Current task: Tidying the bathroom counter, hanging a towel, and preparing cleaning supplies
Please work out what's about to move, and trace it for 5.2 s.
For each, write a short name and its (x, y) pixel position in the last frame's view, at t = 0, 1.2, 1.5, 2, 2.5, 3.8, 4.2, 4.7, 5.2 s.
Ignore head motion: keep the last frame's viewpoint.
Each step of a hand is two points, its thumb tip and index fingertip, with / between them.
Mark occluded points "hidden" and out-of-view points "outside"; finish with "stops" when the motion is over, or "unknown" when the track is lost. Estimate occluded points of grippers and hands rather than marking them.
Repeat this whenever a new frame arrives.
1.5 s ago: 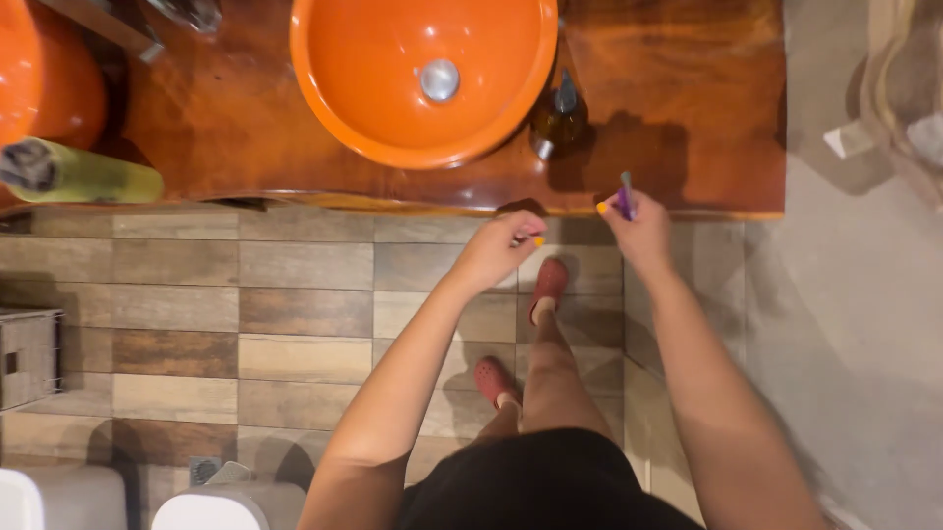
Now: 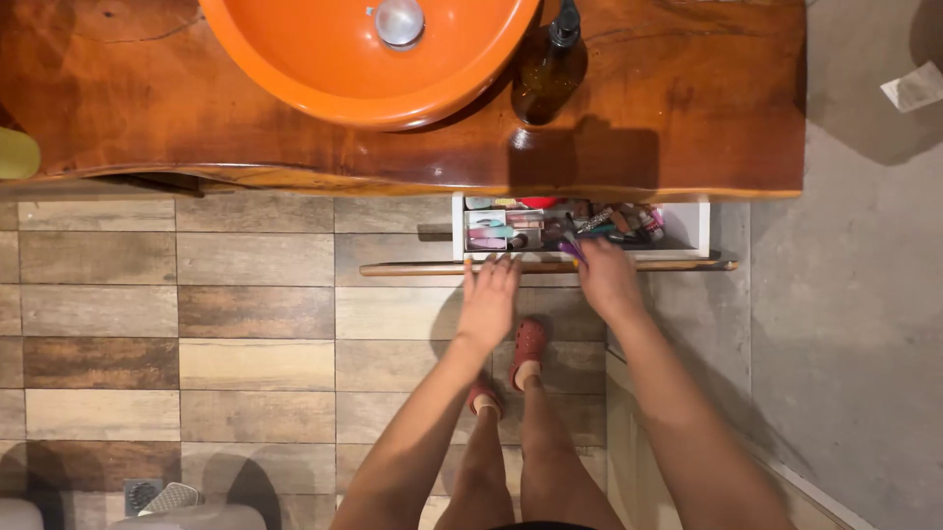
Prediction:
left hand: (501, 298)/(517, 264) (546, 204)/(566, 172) (444, 219)/(451, 211) outside outside outside outside outside outside
right hand: (580, 264)/(579, 249) (589, 224)/(602, 164) (466, 225)/(461, 225) outside outside outside outside outside outside

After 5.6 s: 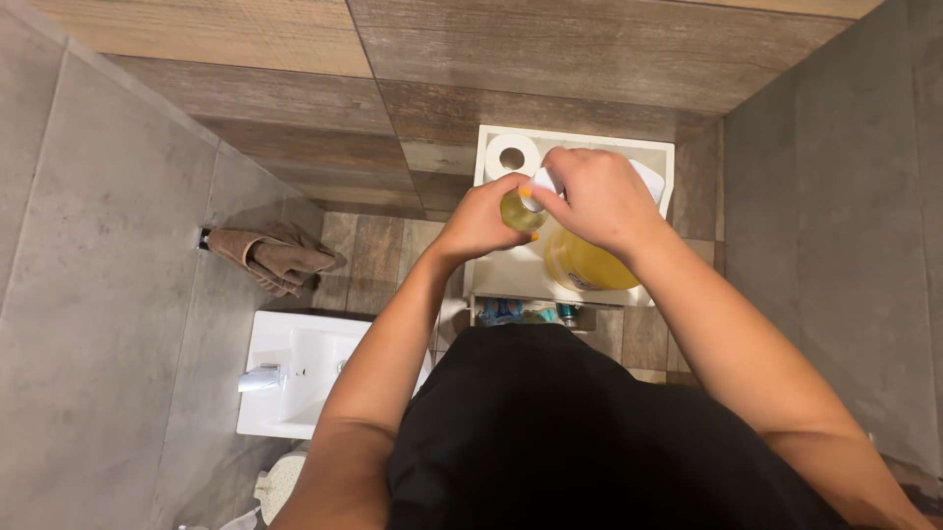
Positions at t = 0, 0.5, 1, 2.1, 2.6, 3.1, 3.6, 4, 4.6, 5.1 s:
small yellow bottle with white cap: (525, 205) (530, 203) (529, 220) (505, 192) (505, 192) hidden hidden hidden hidden hidden
left hand: (536, 239)/(538, 188) (533, 237)/(540, 191) (539, 243)/(539, 198) (885, 429)/(935, 428) outside outside outside outside outside outside
right hand: (534, 190)/(550, 175) (525, 207)/(548, 162) (532, 215)/(539, 185) outside outside outside outside outside outside outside

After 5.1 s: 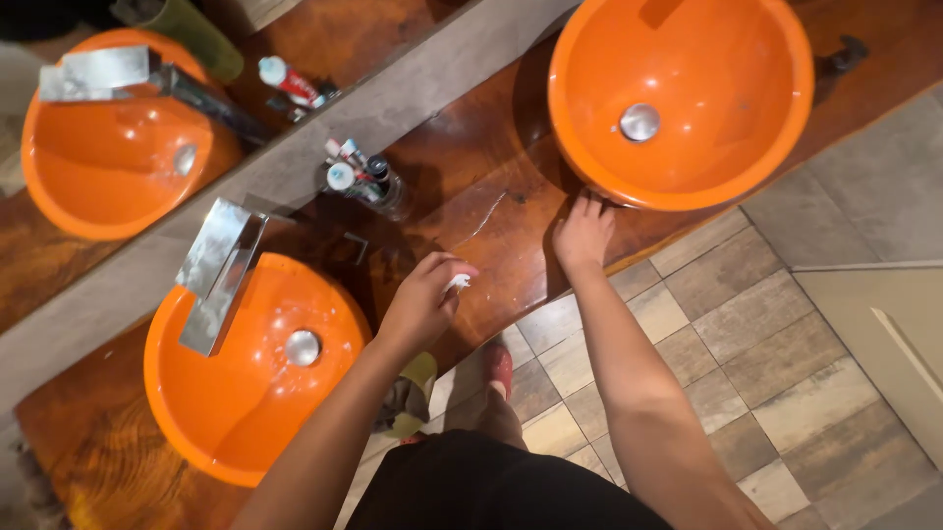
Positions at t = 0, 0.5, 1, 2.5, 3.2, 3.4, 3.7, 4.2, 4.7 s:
crumpled white tissue: (460, 281) (408, 303) (192, 437) outside outside outside outside outside outside
small off-white tissue wad: (527, 222) (429, 270) (254, 356) outside outside outside outside outside outside
left hand: (456, 294)/(476, 275) (407, 314)/(422, 288) (236, 427)/(193, 395) outside outside outside outside outside outside
right hand: (560, 223)/(580, 200) (566, 193)/(578, 180) (287, 361)/(260, 375) outside outside outside outside outside outside

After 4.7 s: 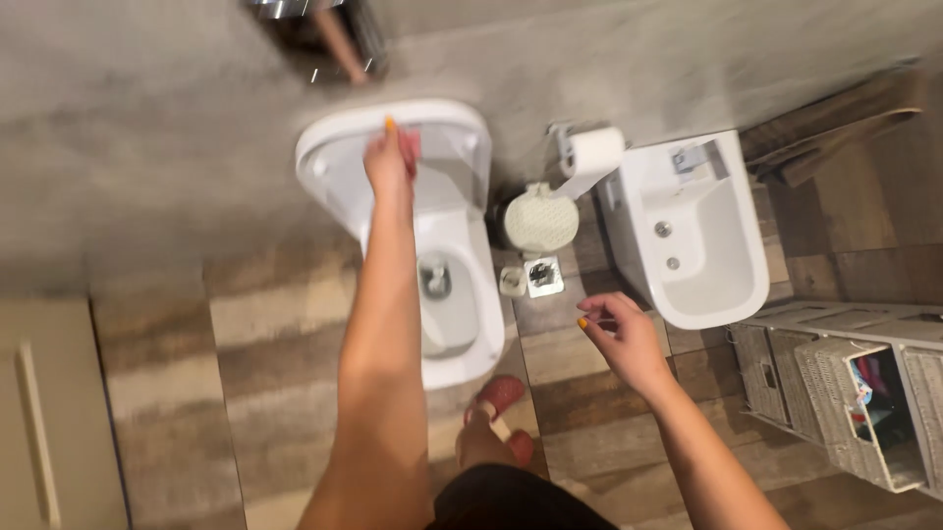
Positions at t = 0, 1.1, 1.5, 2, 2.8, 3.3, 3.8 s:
left hand: (390, 120)/(411, 146) outside outside outside outside outside outside
right hand: (582, 323)/(584, 308) outside outside outside outside outside outside

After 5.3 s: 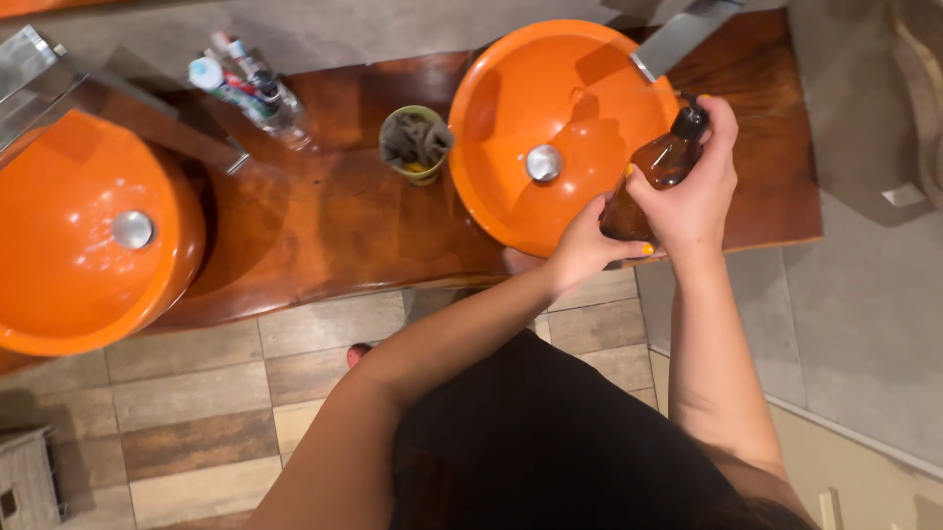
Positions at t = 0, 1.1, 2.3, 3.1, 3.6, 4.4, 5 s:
amber pump bottle: (651, 180) (147, 352) outside outside outside outside outside
left hand: (648, 247)/(629, 193) (151, 317)/(113, 282) outside outside outside outside outside
right hand: (637, 171)/(698, 102) (217, 323)/(164, 235) (72, 274)/outside outside outside outside outside

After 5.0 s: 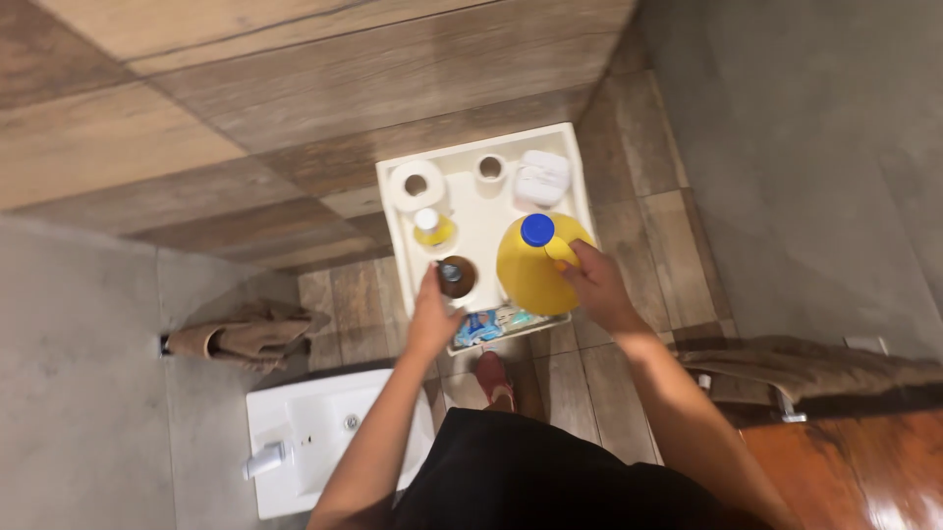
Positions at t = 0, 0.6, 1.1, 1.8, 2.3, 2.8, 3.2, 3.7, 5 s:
amber pump bottle: (455, 275) outside hidden hidden hidden hidden hidden hidden hidden
large yellow bleach jug: (542, 265) outside outside outside outside outside outside outside outside
blue jug cap: (538, 230) outside outside outside outside outside outside outside outside
left hand: (463, 311)/(434, 263) outside outside outside outside outside outside outside outside
right hand: (555, 262)/(560, 266) outside outside outside outside outside outside outside outside

